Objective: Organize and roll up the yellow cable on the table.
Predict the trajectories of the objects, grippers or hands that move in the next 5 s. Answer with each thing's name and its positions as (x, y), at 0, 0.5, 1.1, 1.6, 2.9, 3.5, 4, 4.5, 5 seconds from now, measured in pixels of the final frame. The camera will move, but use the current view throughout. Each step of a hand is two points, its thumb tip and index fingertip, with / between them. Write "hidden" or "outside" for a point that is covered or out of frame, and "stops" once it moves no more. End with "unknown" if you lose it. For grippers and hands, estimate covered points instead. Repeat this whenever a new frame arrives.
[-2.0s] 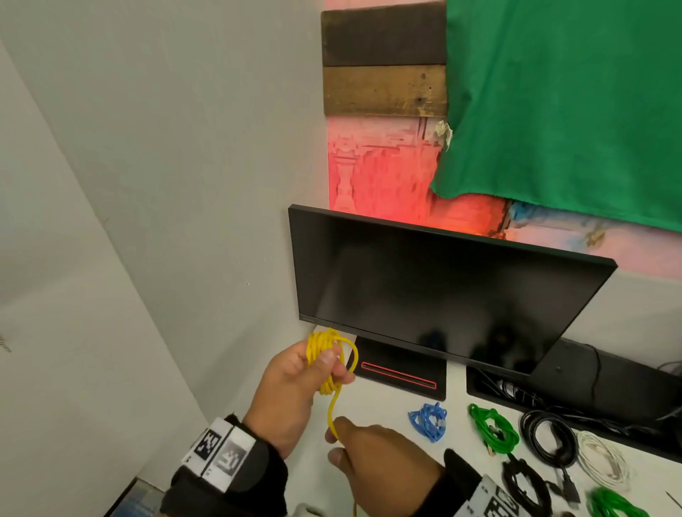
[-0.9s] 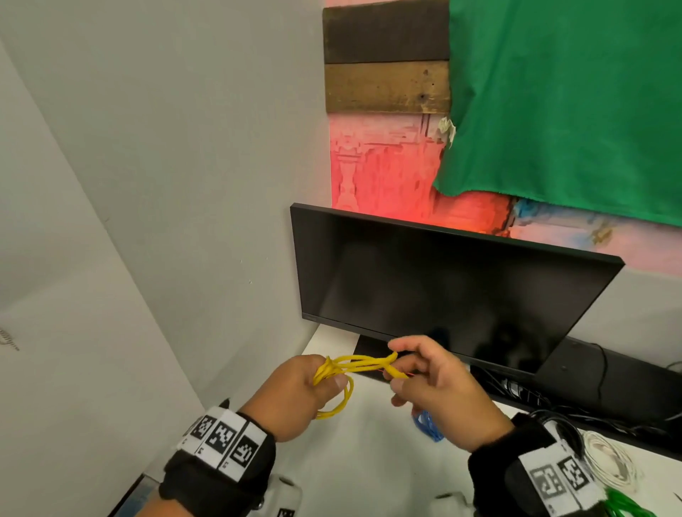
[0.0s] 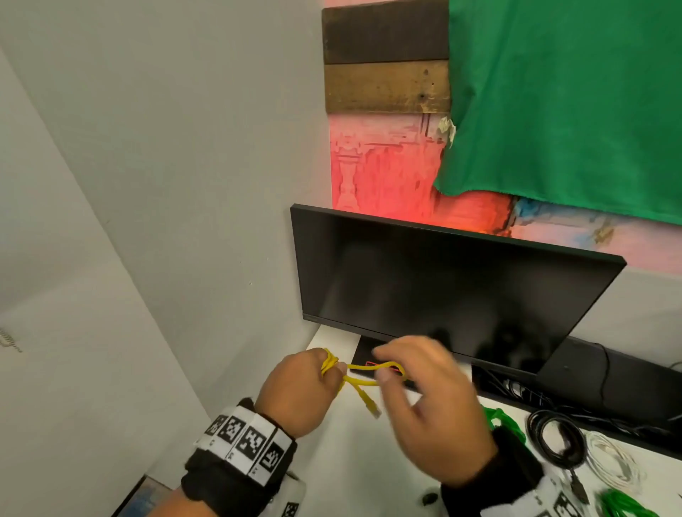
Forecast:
yellow cable: (339, 371) (315, 388) (329, 388) (346, 399) (347, 387) (327, 379) (313, 384) (352, 383) (355, 387)
left hand: (341, 358)/(326, 381) (320, 361)/(306, 385) (321, 348)/(321, 374) (342, 355)/(339, 384) (343, 352)/(340, 381) (325, 348)/(314, 377) (315, 346)/(310, 368) (355, 354)/(344, 369) (355, 350)/(367, 361)
right hand: (385, 373)/(369, 352) (394, 378)/(423, 429) (414, 395)/(402, 390) (379, 401)/(374, 416) (359, 368)/(357, 370) (414, 405)/(386, 367) (357, 400)/(380, 397) (364, 371)/(352, 387) (367, 362)/(356, 375)

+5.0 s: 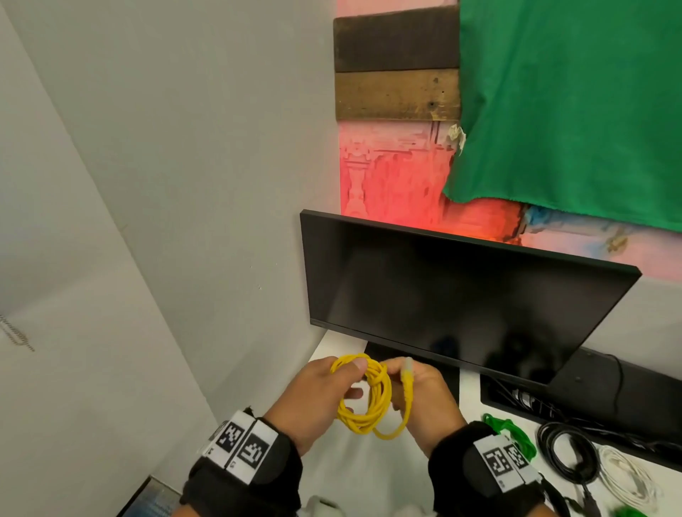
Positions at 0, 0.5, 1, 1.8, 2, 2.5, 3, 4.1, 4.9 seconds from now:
yellow cable: (363, 394) (338, 383) (346, 378) (357, 375) (360, 377) (342, 368) (361, 367) (360, 378) (404, 411)
left hand: (363, 357)/(376, 369) (338, 352)/(332, 386) (355, 365)/(351, 387) (351, 348)/(345, 370) (360, 354)/(345, 375) (332, 339)/(336, 366) (354, 346)/(358, 370) (364, 384)/(364, 378) (404, 434)/(410, 408)
right hand: (375, 369)/(364, 382) (423, 340)/(414, 335) (340, 394)/(351, 411) (371, 374)/(376, 398) (385, 376)/(393, 397) (385, 383)/(382, 390) (398, 364)/(384, 364) (363, 393)/(360, 390) (442, 342)/(427, 363)

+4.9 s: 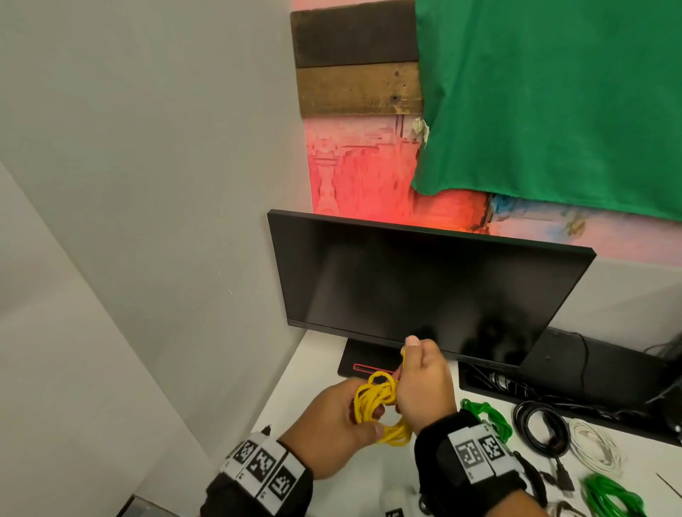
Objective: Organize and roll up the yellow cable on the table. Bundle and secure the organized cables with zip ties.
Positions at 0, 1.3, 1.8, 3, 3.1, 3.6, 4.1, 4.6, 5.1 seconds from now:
yellow cable: (380, 405) (373, 400) (361, 460) (334, 431) (335, 434) (339, 439) (346, 445) (346, 462) (358, 457)
blue coiled cable: (426, 418) (426, 418) (426, 418) (421, 413) (414, 415) (418, 413) (368, 428) (364, 439) (372, 446)
left hand: (381, 428)/(386, 402) (364, 358)/(378, 375) (360, 394)/(372, 443) (326, 404)/(333, 404) (328, 405)/(337, 405) (331, 407)/(341, 410) (341, 405)/(349, 405) (370, 434)/(370, 419) (370, 449)/(369, 392)
right hand: (415, 334)/(402, 356) (395, 356)/(383, 388) (371, 411)/(365, 456) (409, 412)/(431, 404) (399, 427)/(426, 405) (419, 417)/(421, 420) (379, 412)/(363, 424) (367, 420)/(364, 384) (368, 441)/(379, 444)

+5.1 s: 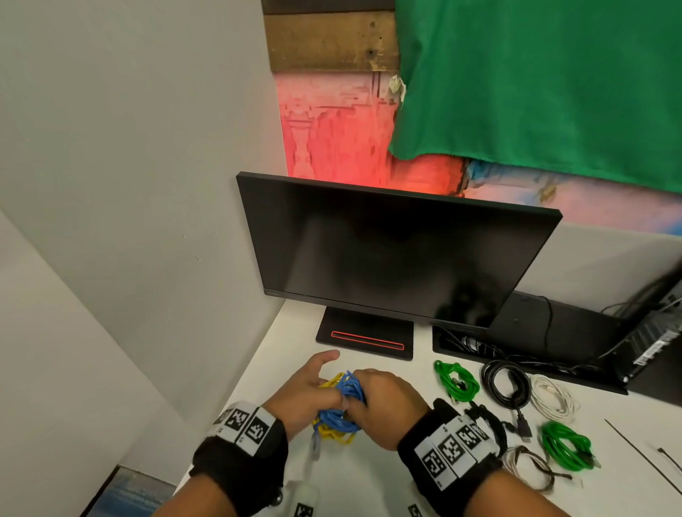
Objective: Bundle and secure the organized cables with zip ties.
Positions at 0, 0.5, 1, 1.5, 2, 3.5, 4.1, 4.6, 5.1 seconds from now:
yellow cable: (331, 414) (345, 401) (336, 387) (324, 382) (344, 386) (402, 376) (390, 412) (385, 419) (409, 416)
blue coiled cable: (344, 403) (361, 389) (354, 381) (346, 384) (368, 401) (386, 401) (412, 439) (409, 439) (437, 440)
green coiled cable: (456, 381) (456, 381) (456, 381) (437, 372) (373, 395) (386, 409) (413, 446) (411, 444) (438, 446)
thin black coiled cable: (500, 486) (500, 486) (500, 486) hidden hidden hidden hidden (513, 501) (556, 452)
left hand: (343, 406)/(344, 354) (361, 388)/(352, 383) (348, 364)/(338, 376) (341, 370)/(328, 371) (362, 382)/(353, 376) (378, 376)/(388, 387) (403, 413)/(400, 428) (396, 415)/(395, 441) (427, 415)/(423, 433)
right hand: (341, 399)/(352, 401) (364, 379)/(372, 391) (394, 360)/(401, 364) (446, 380)/(447, 379) (378, 364)/(378, 392) (396, 370)/(390, 387) (433, 413)/(410, 424) outside/(496, 510) (514, 433)/(515, 456)

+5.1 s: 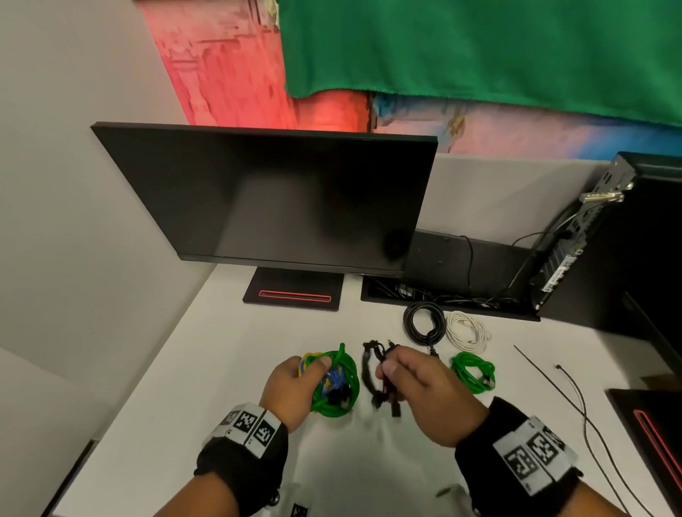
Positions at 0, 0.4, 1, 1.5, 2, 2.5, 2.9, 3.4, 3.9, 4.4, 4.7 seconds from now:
yellow cable: (309, 360) (329, 413) (312, 369) (285, 369) (293, 364) (302, 391) hidden hidden hidden (313, 354) (306, 357)
blue coiled cable: (332, 379) (344, 378) (341, 383) (313, 375) (298, 364) (314, 367) (326, 370) (342, 373) (335, 371) (304, 365) (300, 369)
green coiled cable: (335, 385) (340, 387) (335, 389) (311, 386) (317, 390) (321, 385) (334, 392) (341, 397) (333, 394) (328, 390) (326, 390)
thin black coiled cable: (379, 374) (347, 377) (347, 384) (317, 378) (322, 373) hidden hidden hidden hidden hidden hidden
thick black coiled cable: (401, 360) (401, 360) (401, 360) (395, 363) (343, 365) (327, 357) (339, 363) (345, 377) (335, 374) (333, 371) (326, 370)
black zip tie: (586, 434) (586, 434) (586, 434) (586, 434) (586, 434) (586, 434) (586, 434) (586, 434) (571, 384) hidden hidden
left hand: (325, 358)/(324, 374) (327, 338)/(351, 370) (333, 382)/(335, 378) (306, 379)/(307, 374) (315, 381)/(314, 372) (294, 354)/(324, 349) (329, 373)/(331, 363) (342, 379)/(347, 368) (332, 379)/(334, 370) (332, 381)/(324, 366) (328, 384)/(317, 367)
right hand: (385, 363)/(382, 384) (359, 357)/(371, 373) (352, 365)/(360, 380) (387, 385)/(394, 368) (360, 344)/(349, 369) (322, 336)/(342, 350) (338, 347)/(349, 355) (435, 350)/(437, 356) (569, 392)/(572, 390) (362, 375)/(379, 392) (335, 372)/(339, 377)

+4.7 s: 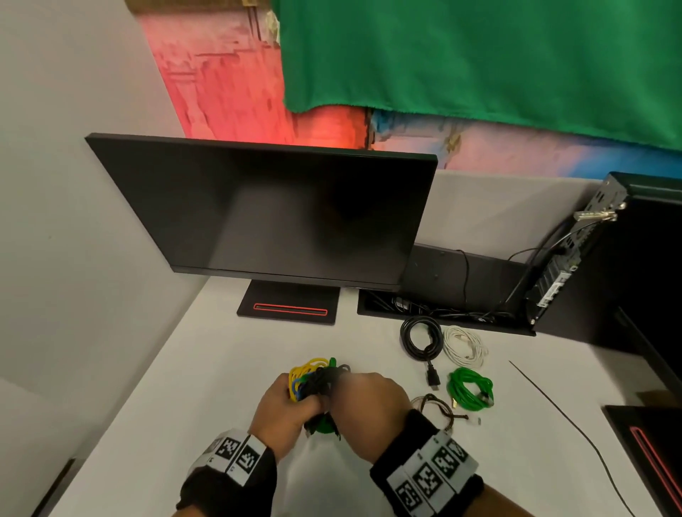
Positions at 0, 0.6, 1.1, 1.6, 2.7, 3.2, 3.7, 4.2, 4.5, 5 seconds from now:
yellow cable: (304, 375) (280, 421) (270, 434) (265, 433) (270, 439) (267, 429) (271, 427) (271, 423) (273, 425) (273, 450)
blue coiled cable: (297, 388) (295, 421) (287, 436) (282, 435) (285, 448) (271, 450) (277, 443) (276, 441) (277, 448) (277, 474)
green coiled cable: (324, 410) (310, 417) (301, 432) (296, 432) (297, 446) (289, 448) (294, 447) (293, 449) (293, 452) (294, 471)
thick black coiled cable: (324, 389) (322, 415) (310, 427) (306, 428) (304, 438) (297, 436) (301, 433) (302, 437) (301, 441) (302, 460)
black zip tie: hidden hidden hidden hidden hidden hidden hidden (323, 489) (323, 488) (336, 477)
left hand: (326, 404)/(314, 386) (272, 436)/(287, 426) (264, 446)/(272, 441) (257, 440)/(264, 443) (259, 446)/(263, 448) (249, 453)/(254, 451) (274, 469)/(274, 446) (273, 448)/(268, 439) (272, 464)/(280, 442) (250, 476)/(257, 480)
right hand: (334, 392)/(337, 396) (332, 424)/(334, 430) (329, 439)/(316, 446) (324, 439)/(311, 442) (318, 445)/(318, 454) (315, 445)/(309, 451) (318, 434)/(311, 447) (319, 431)/(319, 441) (320, 436)/(316, 456) (323, 462)/(314, 469)

